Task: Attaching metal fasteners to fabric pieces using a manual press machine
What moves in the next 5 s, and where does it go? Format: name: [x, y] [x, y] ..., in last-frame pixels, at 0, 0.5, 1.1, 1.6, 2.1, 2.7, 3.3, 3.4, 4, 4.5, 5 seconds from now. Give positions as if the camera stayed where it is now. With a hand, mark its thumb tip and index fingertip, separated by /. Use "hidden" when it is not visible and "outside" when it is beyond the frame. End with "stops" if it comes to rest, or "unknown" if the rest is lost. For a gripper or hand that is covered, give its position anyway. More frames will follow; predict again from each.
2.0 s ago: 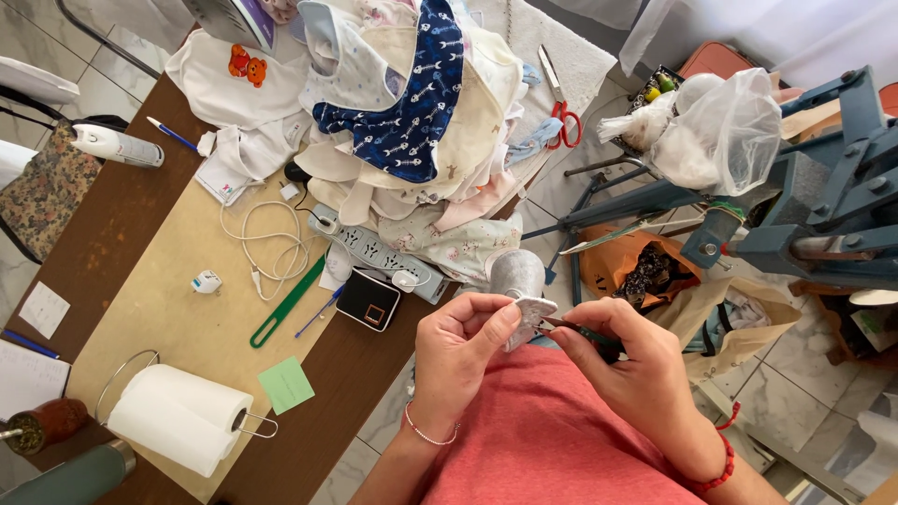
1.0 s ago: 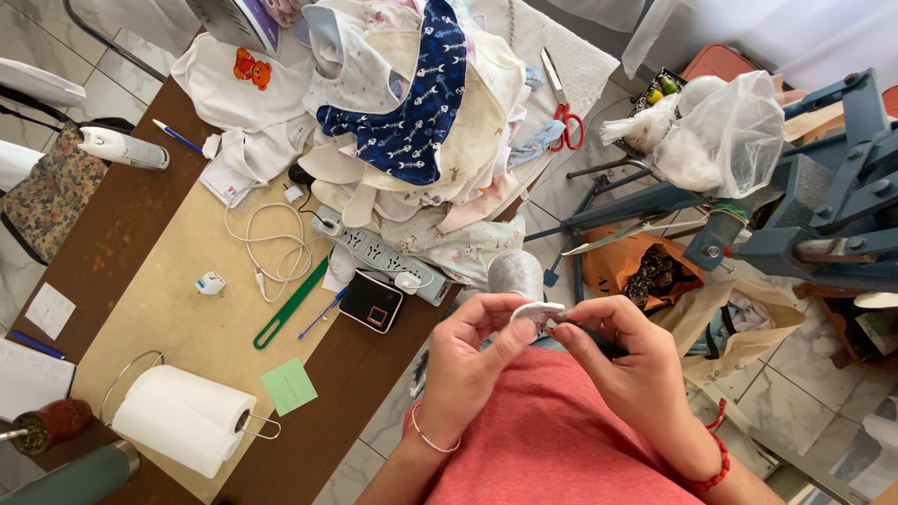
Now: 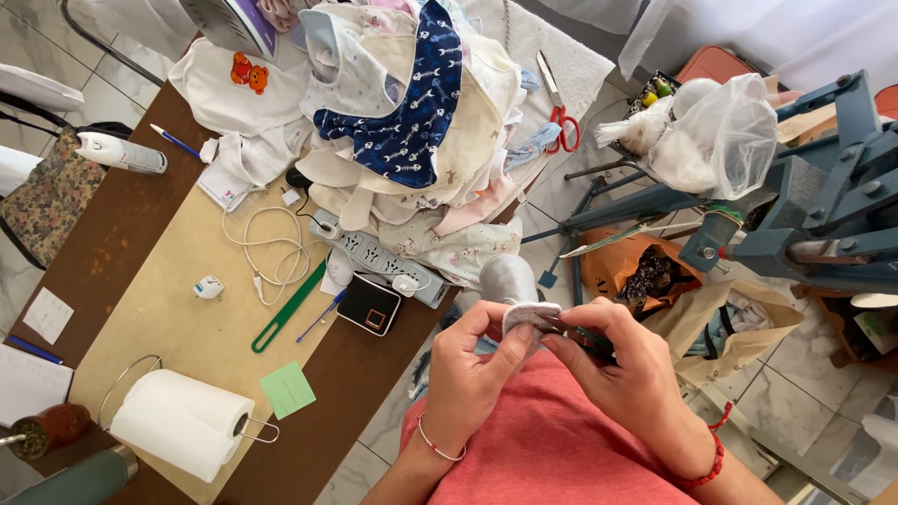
grey and white fabric bib: [515, 295] [514, 294] [517, 291] [510, 293] [511, 295] [515, 299] [523, 310] [521, 311] [526, 314] [535, 327] [521, 323]
small green thread snips: [581, 337] [584, 336] [587, 339] [590, 341] [588, 339] [588, 345] [650, 309] [604, 332] [601, 363] [587, 417] [608, 369]
left hand: [527, 328]/[525, 328] [529, 326]/[525, 335] [525, 325]/[522, 337] [528, 324]/[527, 332] [529, 327]/[528, 330] [529, 336]/[523, 344] [522, 344]/[518, 352] [525, 342]/[520, 349] [532, 352]/[524, 347] [532, 365]/[548, 377] [536, 373]/[532, 374]
right hand: [551, 343]/[571, 316] [552, 339]/[572, 318] [553, 338]/[568, 324] [552, 341]/[567, 333] [554, 341]/[568, 328] [553, 347]/[568, 331] [626, 320]/[640, 298] [576, 341]/[582, 315] [552, 352]/[571, 352] [573, 385]/[579, 377] [573, 389]/[558, 377]

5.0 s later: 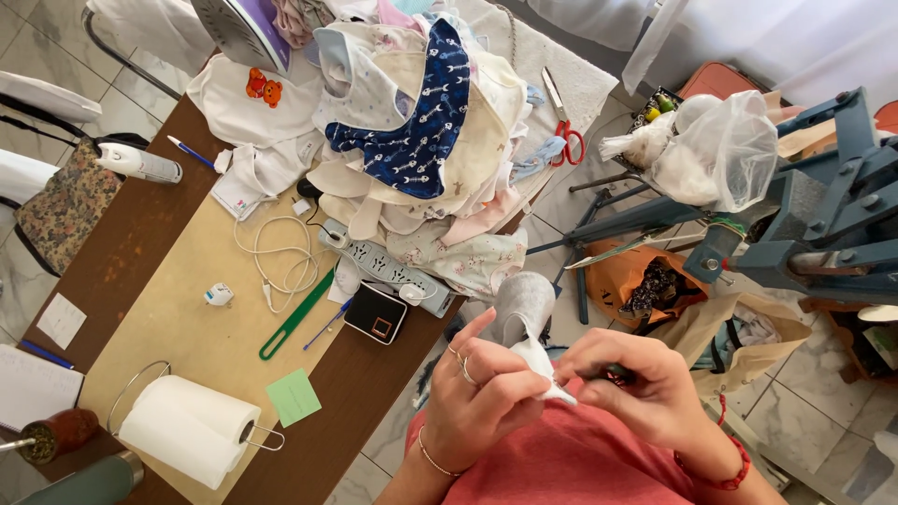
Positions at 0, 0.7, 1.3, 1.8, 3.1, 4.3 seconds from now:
grey and white fabric bib: [528, 330] [533, 317] [538, 308] [530, 309] stops
small green thread snips: [612, 375] [583, 367] [584, 352] [579, 351] [583, 330] [589, 346]
left hand: [542, 378]/[538, 379] [538, 368]/[546, 356] [538, 342]/[536, 312] [535, 339]/[532, 311] [542, 336]/[534, 327] [543, 338]/[536, 325]
right hand: [578, 394]/[564, 382] [549, 380]/[560, 359] [551, 353]/[561, 342] [546, 357]/[555, 346] [550, 341]/[554, 340] [552, 348]/[563, 341]

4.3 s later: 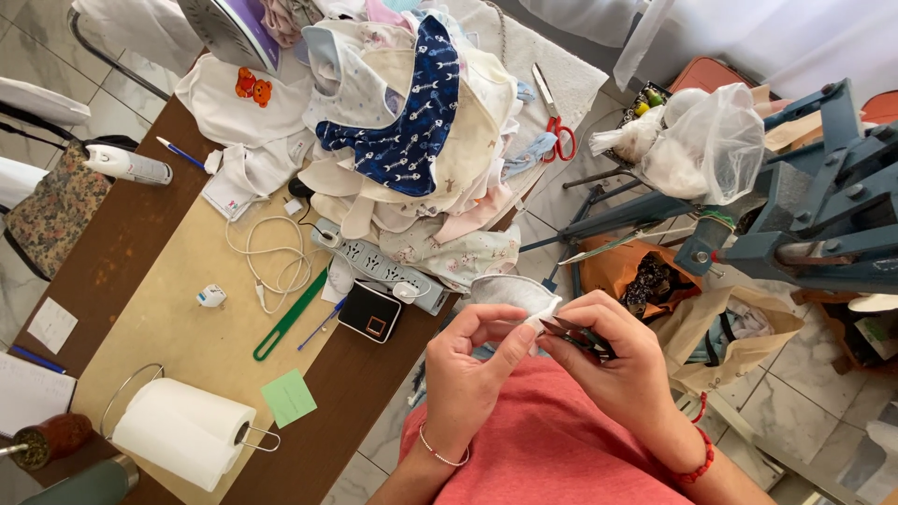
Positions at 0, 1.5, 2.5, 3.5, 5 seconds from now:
left hand: [532, 329]/[525, 317] [536, 329]/[517, 320] [528, 322]/[535, 321] [538, 337]/[535, 336] [532, 331]/[531, 338]
right hand: [541, 340]/[553, 332] [555, 330]/[561, 320] [558, 341]/[557, 326] [565, 350]/[559, 352] [564, 358]/[558, 348]

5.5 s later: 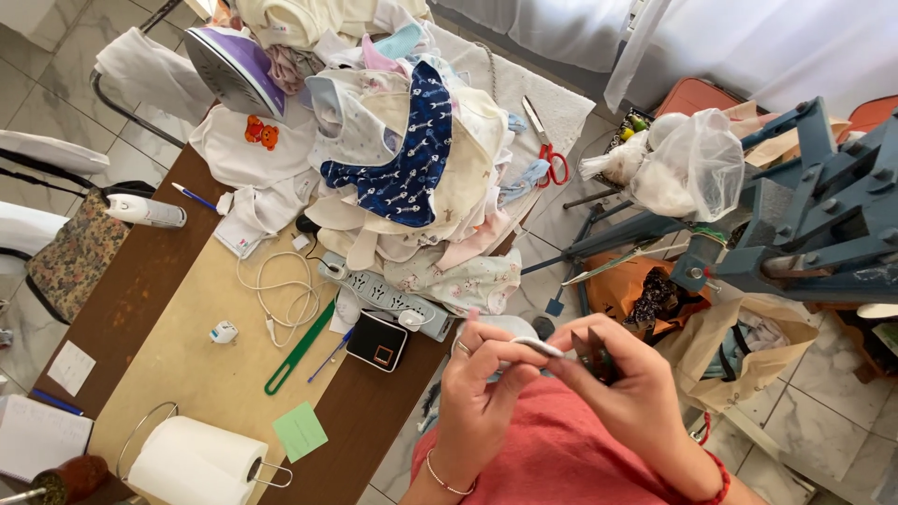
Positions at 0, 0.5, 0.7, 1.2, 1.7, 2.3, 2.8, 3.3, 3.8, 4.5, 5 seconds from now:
grey and white fabric bib: [522, 338] [531, 336] [524, 340] [517, 334] [515, 340] [524, 349] [521, 349] [522, 353] [514, 354] [514, 332] [500, 328]
small green thread snips: [593, 356] [584, 331] [585, 325] [583, 365] [581, 366] [583, 373] [579, 375] [583, 378] [669, 350] [579, 339] [576, 359]
left hand: [532, 368]/[541, 362] [540, 371]/[550, 349] [536, 365]/[533, 345] [533, 361]/[530, 348] [532, 365]/[537, 349] [544, 378]/[546, 362] [524, 369]/[537, 358] [524, 374]/[537, 367] [522, 377]/[524, 360] [519, 362]/[522, 347] [510, 351]/[517, 360]
right hand: [551, 363]/[556, 352] [559, 341]/[562, 345] [592, 332]/[568, 311] [562, 370]/[557, 359] [562, 372]/[557, 375] [561, 377]/[565, 387] [553, 379]/[557, 384] [555, 382]/[561, 388] [661, 309]/[660, 313] [543, 348]/[544, 336] [549, 367]/[547, 350]

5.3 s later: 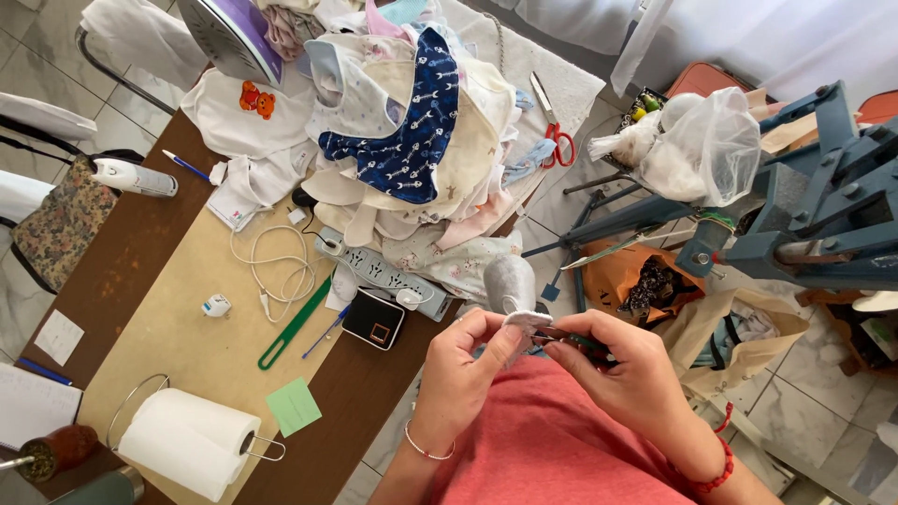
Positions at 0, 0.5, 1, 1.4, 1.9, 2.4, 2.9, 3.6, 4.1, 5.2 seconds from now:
grey and white fabric bib: [514, 297] [517, 302] [517, 300] [523, 303] [511, 313] [524, 318] [525, 322] [520, 334] [529, 330] [527, 309]
small green thread snips: [577, 342] [579, 343] [583, 334] [584, 336] [576, 361] [640, 318] [590, 382] [581, 373] [586, 371] [583, 346]
left hand: [517, 329]/[521, 338] [520, 329]/[523, 339] [533, 338]/[527, 339] [534, 336]/[534, 336] [533, 356]/[529, 366] [544, 378]/[538, 384] [539, 378]/[528, 373] [529, 361]/[534, 385] [516, 354]/[536, 382] [531, 341]/[529, 346]
right hand: [550, 351]/[551, 333] [552, 347]/[554, 333] [556, 339]/[560, 324] [555, 344]/[559, 328] [569, 370]/[562, 358] [638, 342]/[617, 318] [558, 401]/[560, 389] [545, 404]/[554, 381] [549, 399]/[557, 379] [550, 346]/[548, 338]

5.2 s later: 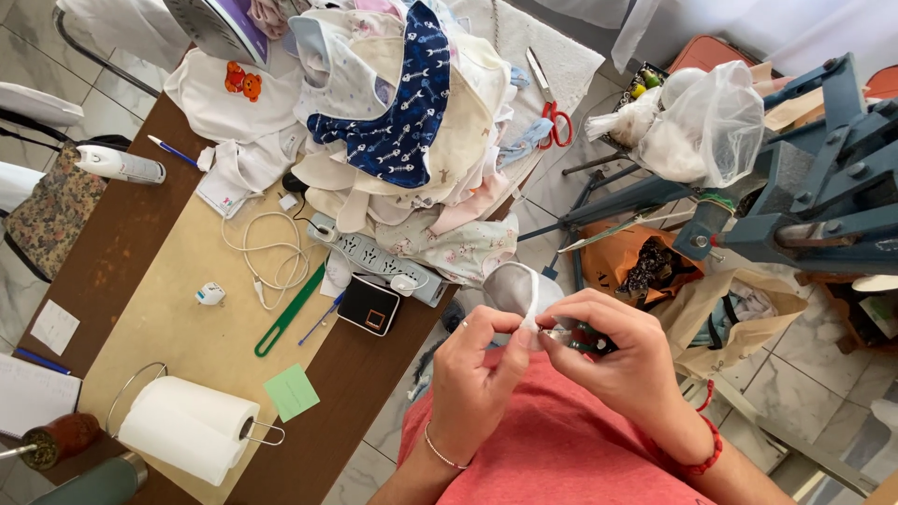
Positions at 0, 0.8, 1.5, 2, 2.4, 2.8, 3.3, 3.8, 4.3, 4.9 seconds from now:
grey and white fabric bib: [521, 297] [523, 302] [493, 302] [438, 294] [396, 283] [359, 296] [338, 292] [500, 306] [714, 353] [792, 332]
small green thread snips: [577, 337] [567, 307] [549, 306] [523, 314] [486, 292] [448, 218] [412, 219] [417, 224] stops
left hand: [524, 330]/[522, 335] [529, 340]/[525, 338] [495, 326]/[503, 329] [444, 315]/[453, 312] [392, 299]/[405, 298] [329, 312]/[335, 294] [356, 314]/[347, 308] [492, 293]/[495, 302] [715, 333]/[714, 334] [793, 340]/[783, 344]
right hand: [544, 335]/[542, 326] [550, 327]/[553, 338] [522, 318]/[523, 324] [465, 312]/[465, 309] [416, 297]/[418, 293] [409, 227]/[414, 223] [408, 233]/[393, 212] [512, 338]/[506, 332] [732, 353]/[733, 362] [818, 211]/[838, 231]

